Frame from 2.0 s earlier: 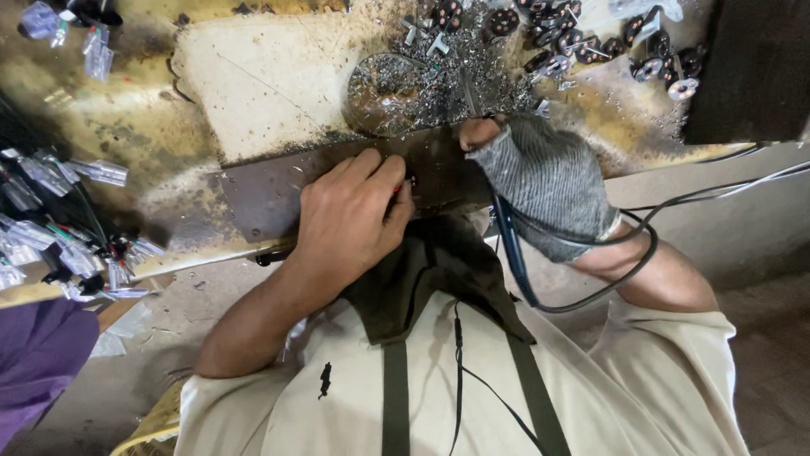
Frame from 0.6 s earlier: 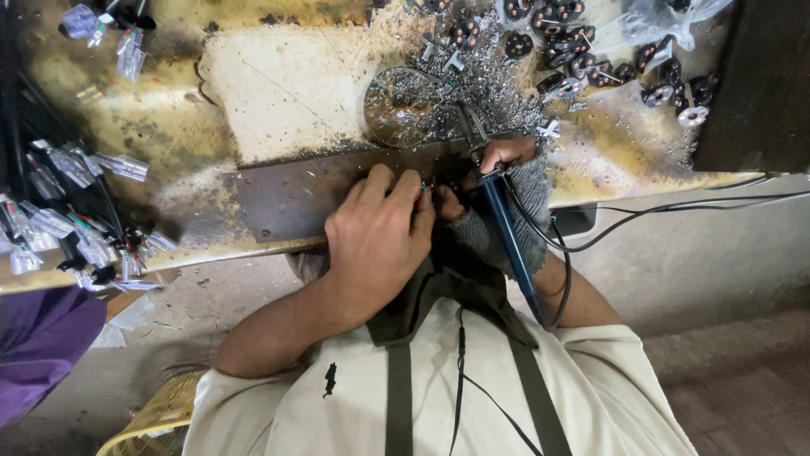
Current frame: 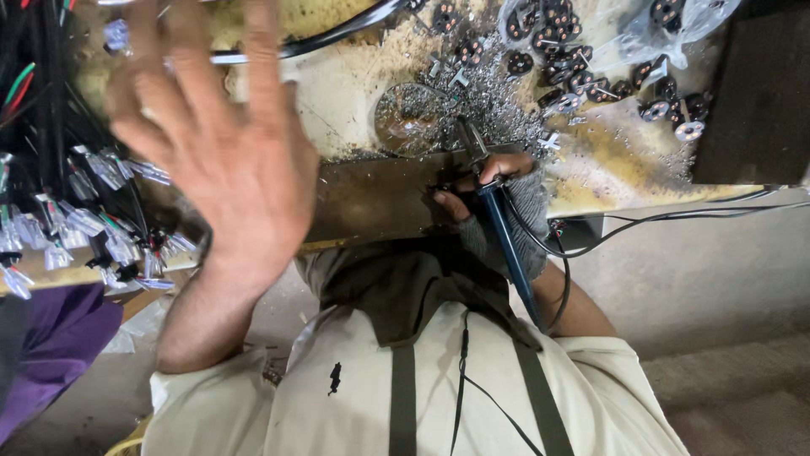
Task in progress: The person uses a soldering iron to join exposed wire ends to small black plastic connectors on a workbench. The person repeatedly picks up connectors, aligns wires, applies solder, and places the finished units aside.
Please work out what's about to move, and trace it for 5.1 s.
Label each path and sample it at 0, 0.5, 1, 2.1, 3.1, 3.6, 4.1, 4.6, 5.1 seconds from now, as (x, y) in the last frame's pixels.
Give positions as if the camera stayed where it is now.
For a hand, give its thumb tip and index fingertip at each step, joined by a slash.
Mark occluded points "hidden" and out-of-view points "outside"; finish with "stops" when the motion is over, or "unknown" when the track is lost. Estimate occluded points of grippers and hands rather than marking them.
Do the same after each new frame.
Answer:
blue-handled soldering iron: (494, 209) (495, 219) (522, 217) (498, 221) (480, 270) (491, 268) (490, 270) (476, 276) (499, 270)
black cable with colored wires: hidden hidden (424, 229) (395, 206) stops
small round black connector: (444, 180) (439, 178) (439, 178) (439, 178) (418, 200) stops
left hand: (232, 112)/(219, 12) (12, 163)/(9, 147) (426, 233)/(421, 240) (413, 193)/(405, 187) (416, 206)/(405, 204) stops
right hand: (441, 190)/(476, 172) (447, 190)/(483, 182) (455, 199)/(460, 194) (446, 196)/(464, 191) (456, 250)/(467, 256) (468, 242)/(481, 244) (469, 241)/(482, 243) (454, 258)/(459, 262) (484, 242)/(492, 249)

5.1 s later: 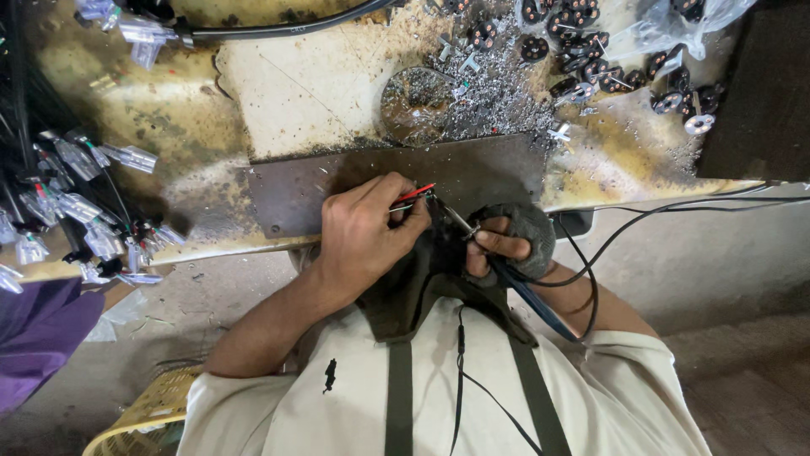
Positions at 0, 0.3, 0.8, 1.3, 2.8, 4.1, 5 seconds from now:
blue-handled soldering iron: (499, 265) (491, 264) (498, 262) (478, 247) (490, 234) (505, 214) (476, 226)
black cable with colored wires: (394, 205) (393, 204) (393, 204) (393, 206) (390, 216) (387, 162) (399, 212)
small round black connector: (427, 195) (427, 194) (427, 195) (427, 195) (423, 172) (413, 166) (415, 192)
left hand: (422, 199)/(409, 195) (421, 200)/(408, 196) (421, 199)/(407, 197) (422, 200)/(406, 195) (421, 195)/(415, 177) (405, 145)/(391, 149) (409, 213)/(403, 208)
right hand: (485, 236)/(492, 243) (469, 241)/(479, 243) (477, 225)/(489, 240) (450, 244)/(449, 235) (458, 205)/(439, 205) (445, 197)/(462, 198) (438, 215)/(468, 197)

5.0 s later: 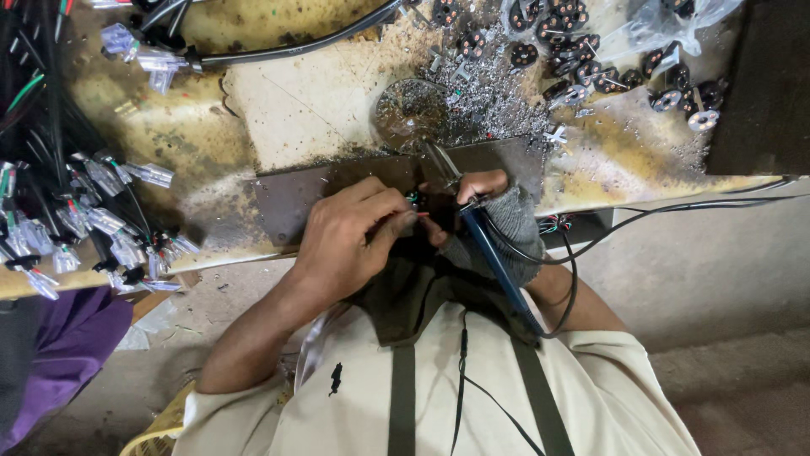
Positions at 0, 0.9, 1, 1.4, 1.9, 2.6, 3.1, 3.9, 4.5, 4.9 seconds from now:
blue-handled soldering iron: (478, 231) (497, 267) (502, 263) (505, 267) (492, 269) (568, 128) (500, 219) (553, 131) (498, 205) (490, 211)
black cable with colored wires: (399, 218) (401, 215) (403, 214) (401, 214) (401, 214) (401, 210) (401, 210) (403, 209) (411, 205) (377, 219)
left hand: (409, 219)/(402, 214) (417, 208)/(401, 207) (416, 208)/(402, 206) (416, 209)/(402, 205) (414, 207)/(400, 205) (415, 207)/(399, 205) (413, 205)/(400, 202) (413, 201)/(399, 201) (413, 205)/(405, 195) (393, 222)/(364, 183)
right hand: (441, 220)/(469, 202) (470, 235)/(485, 236) (478, 239)/(492, 232) (476, 242)/(488, 240) (458, 249)/(475, 245) (560, 72)/(565, 66) (505, 175)/(506, 168) (498, 145)/(532, 91) (444, 198)/(467, 182) (434, 197)/(443, 176)

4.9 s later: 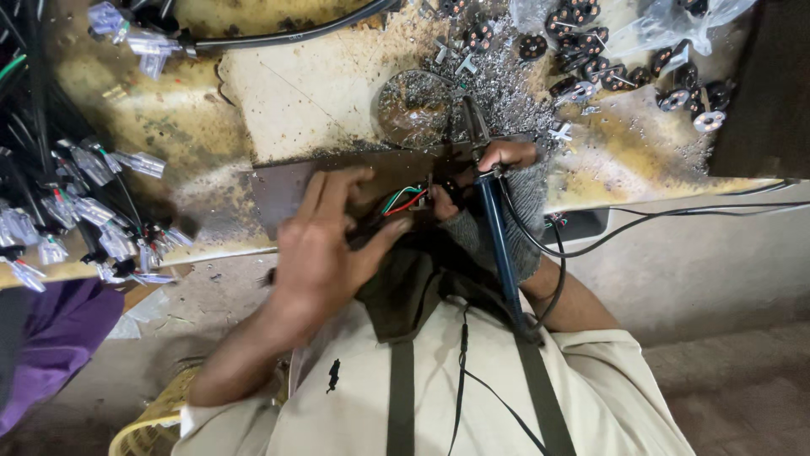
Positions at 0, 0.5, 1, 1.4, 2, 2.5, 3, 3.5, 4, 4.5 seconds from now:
blue-handled soldering iron: (491, 209) (492, 208) (498, 216) (529, 211) (513, 210) (525, 211) (517, 209) (483, 221) (489, 262) (506, 259)
black cable with colored wires: (377, 215) (290, 35) stops
black cable with colored wires: hidden hidden hidden (434, 219) (412, 193) (388, 212) (403, 223) (386, 191) (408, 203) (415, 204)
small round black connector: hidden (449, 174) (434, 180) (434, 180) (434, 180) (434, 180) (434, 180) (434, 180) (434, 180) (433, 192)
left hand: (393, 220)/(365, 178) (81, 71)/(18, 59) unknown
right hand: (434, 193)/(444, 171) (434, 186)/(486, 167) (457, 186)/(490, 175) (455, 202)/(498, 185) (446, 193)/(480, 182) (453, 208)/(493, 185) (453, 207)/(461, 200) (446, 211)/(462, 192) (482, 233)/(499, 233) (480, 235)/(497, 233)

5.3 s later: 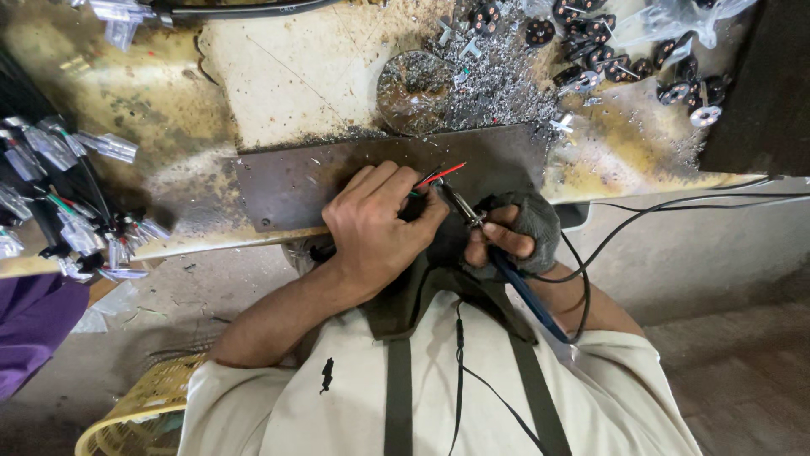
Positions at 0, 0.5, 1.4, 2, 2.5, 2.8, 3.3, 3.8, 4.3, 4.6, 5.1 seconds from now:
blue-handled soldering iron: (499, 258) (505, 252) (473, 208) (517, 221) (491, 229) (513, 211) (523, 199) (508, 203) (494, 216) (470, 220) (471, 221)
black cable with colored wires: (414, 194) (414, 191) (413, 197) (412, 190) (410, 195) (403, 189) (420, 202) (385, 172) (385, 194) (406, 205) (387, 214)
small round black connector: (435, 184) (433, 177) hidden hidden (442, 163) (447, 163) (456, 179) (442, 164) (445, 190) (450, 178) (441, 184)
left hand: (429, 188)/(412, 196) (429, 187)/(414, 191) (436, 193)/(417, 183) (433, 196)/(413, 181) (434, 194)/(429, 170) (423, 184)/(417, 177) (431, 199)/(427, 191) (405, 155)/(395, 165) (410, 176)/(400, 184) (422, 193)/(418, 193) (421, 211)/(420, 207)
right hand: (481, 224)/(499, 223) (485, 217)/(501, 217) (433, 195)/(453, 189) (440, 218)/(450, 206) (456, 200)/(469, 178) (448, 191)/(462, 185) (445, 190)/(464, 188) (442, 183)/(458, 179) (437, 209)/(464, 192) (424, 209)/(428, 191) (433, 207)/(452, 189)

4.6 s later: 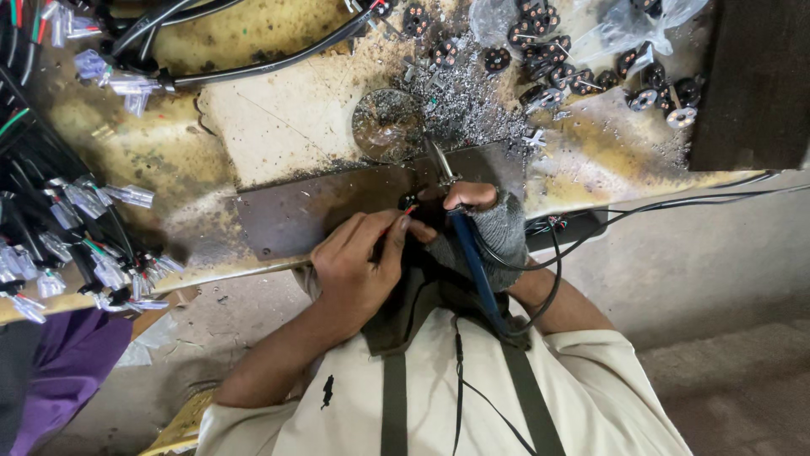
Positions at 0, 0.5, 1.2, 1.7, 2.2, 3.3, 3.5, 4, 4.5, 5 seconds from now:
blue-handled soldering iron: (464, 237) (463, 238) (467, 239) (496, 271) (509, 263) (487, 264) (528, 259) outside hidden hidden
black cable with colored wires: (390, 228) (374, 237) (394, 224) (401, 213) (401, 214) (396, 218) stops
left hand: (404, 216)/(400, 216) (406, 233)/(405, 229) (403, 218)/(392, 218) (403, 219)/(393, 215) (403, 217)/(393, 215) stops
right hand: (419, 230)/(422, 213) (426, 228)/(441, 209) (435, 227)/(460, 197) (462, 245)/(474, 237) (464, 240)/(478, 233) (472, 242)/(476, 236) (483, 235)/(494, 211) outside unknown

